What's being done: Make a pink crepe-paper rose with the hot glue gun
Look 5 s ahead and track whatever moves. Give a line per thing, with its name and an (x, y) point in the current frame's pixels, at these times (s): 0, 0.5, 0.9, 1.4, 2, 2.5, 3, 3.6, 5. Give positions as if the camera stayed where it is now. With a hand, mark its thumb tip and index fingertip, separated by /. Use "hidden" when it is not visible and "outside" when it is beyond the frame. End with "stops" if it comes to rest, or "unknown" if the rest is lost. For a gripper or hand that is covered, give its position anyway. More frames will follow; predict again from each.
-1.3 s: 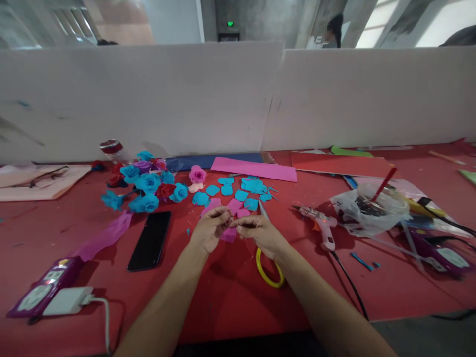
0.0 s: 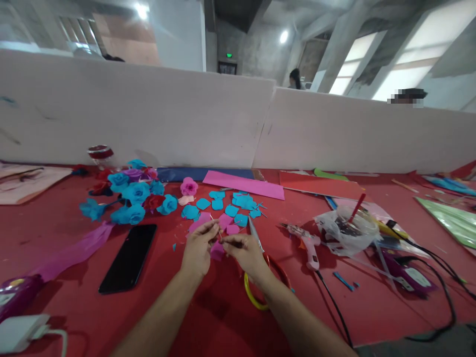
thin flower stem stick: hidden hidden hidden hidden hidden (183, 174) (168, 200) (202, 209) (195, 220)
left hand: (222, 227)/(221, 222) (178, 224)/(182, 216) (184, 223)/(183, 214) (192, 222)/(198, 217) (215, 185)/(214, 186) (187, 170)/(189, 171) (173, 192)/(172, 194) (195, 205)/(194, 204) (197, 212)/(193, 209)
right hand: (223, 244)/(218, 243) (228, 193)/(223, 194) (221, 186)/(220, 188) (214, 178)/(211, 175) (215, 184)/(212, 183) (224, 185)/(227, 182) (224, 212)/(214, 199) (223, 217)/(216, 217) (212, 234)/(211, 243)

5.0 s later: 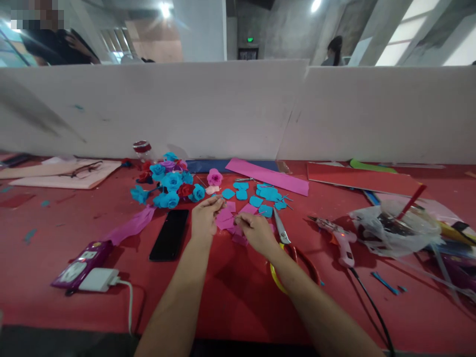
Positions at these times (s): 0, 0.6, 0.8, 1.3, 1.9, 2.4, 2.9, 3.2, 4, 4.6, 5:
yellow and red handled scissors: (286, 247) (286, 247) (286, 247) (303, 263) (282, 249) (278, 245) (295, 251) (302, 255) stops
thin flower stem stick: (223, 207) (215, 201) (216, 201) (233, 203) (262, 214) (262, 211) (243, 203) (242, 203) (246, 227) (241, 218) (238, 211)
left hand: (226, 200)/(221, 198) (221, 197)/(218, 199) (222, 198)/(218, 200) (238, 205)/(232, 204) (264, 212)/(258, 211) (264, 212)/(259, 211) (249, 204)/(243, 201) (250, 220)/(250, 213) (248, 236)/(249, 229) (247, 221)/(250, 222) (241, 218)/(245, 215)
right hand: (239, 221)/(238, 230) (270, 240)/(270, 237) (293, 267)/(293, 251) (299, 284)/(302, 253) (277, 247)/(271, 246) (270, 245)/(269, 241) (289, 254)/(289, 244) (306, 262)/(306, 256) (265, 204)/(264, 209) (268, 202)/(265, 207) (277, 228)/(272, 226)

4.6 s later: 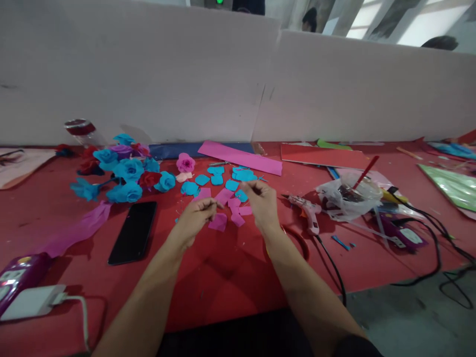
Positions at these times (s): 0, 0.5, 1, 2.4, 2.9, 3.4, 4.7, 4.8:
thin flower stem stick: (213, 204) (210, 197) (215, 195) (211, 202) (211, 205) (208, 198) stops
pink crepe-paper petal: hidden hidden hidden hidden (227, 215) (222, 206) (241, 189) (226, 201)
left hand: (220, 206)/(224, 207) (214, 204)/(218, 200) (231, 198)/(224, 203) (215, 218)/(219, 212) (216, 222)/(221, 215) (216, 205)/(214, 210) (221, 200)/(218, 203) (223, 200)/(219, 203)
right hand: (241, 184)/(239, 190) (252, 209)/(248, 208) (227, 204)/(225, 198) (239, 197)/(235, 199) (230, 212)/(226, 218) (225, 204)/(225, 211) (236, 189)/(235, 193) (229, 195)/(229, 197)

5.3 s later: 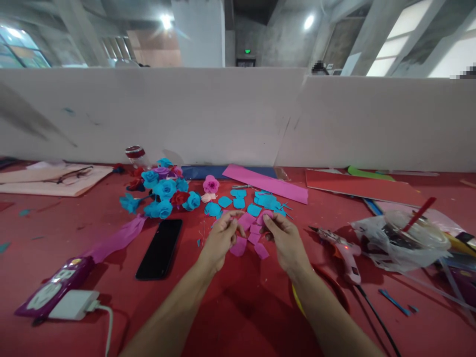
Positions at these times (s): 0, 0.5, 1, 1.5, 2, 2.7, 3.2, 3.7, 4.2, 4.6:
thin flower stem stick: (237, 221) (247, 227) (248, 228) (247, 231) (247, 232) (247, 232) (246, 234) stops
pink crepe-paper petal: (264, 217) (258, 223) (254, 223) (253, 223) (253, 223) (251, 225) (251, 227) stops
left hand: (241, 219)/(245, 218) (249, 228)/(249, 224) (252, 230)/(253, 221) (252, 229)/(249, 229) (251, 231)/(247, 228) (250, 230)/(249, 228) (252, 231)/(251, 230) (250, 231)/(251, 230) (246, 229)/(246, 232) (251, 231)/(250, 235)
right hand: (263, 217)/(262, 219) (262, 218)/(261, 220) (258, 221)/(256, 221) (257, 223)/(257, 227) (256, 223)/(257, 228) (255, 226)/(254, 228) (255, 226)/(256, 230) (254, 225)/(255, 227) stops

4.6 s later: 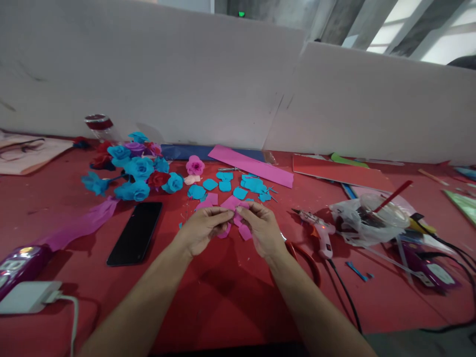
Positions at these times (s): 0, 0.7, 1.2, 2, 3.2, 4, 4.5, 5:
thin flower stem stick: (230, 219) (230, 218) (231, 219) (228, 222) (224, 229) (230, 221) stops

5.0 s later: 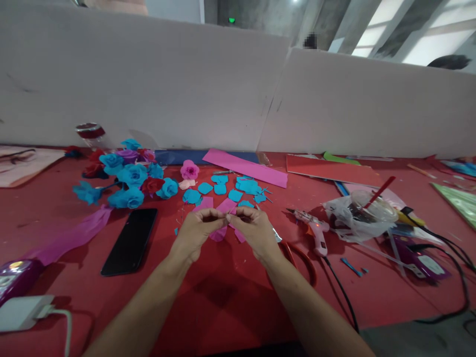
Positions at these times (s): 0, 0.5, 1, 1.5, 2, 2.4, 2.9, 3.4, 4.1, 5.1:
thin flower stem stick: (225, 224) (225, 224) (223, 223) (224, 224) (225, 225) (218, 244) (219, 243) (226, 227) (228, 221) (225, 224)
right hand: (229, 216)/(229, 219) (229, 216)/(229, 219) (227, 217)/(226, 216) (229, 217)/(228, 219) (233, 213)/(230, 211) (231, 214)/(231, 218) (234, 211)/(232, 214) (233, 212)/(232, 215) (238, 208)/(236, 207) (303, 244)/(306, 241)

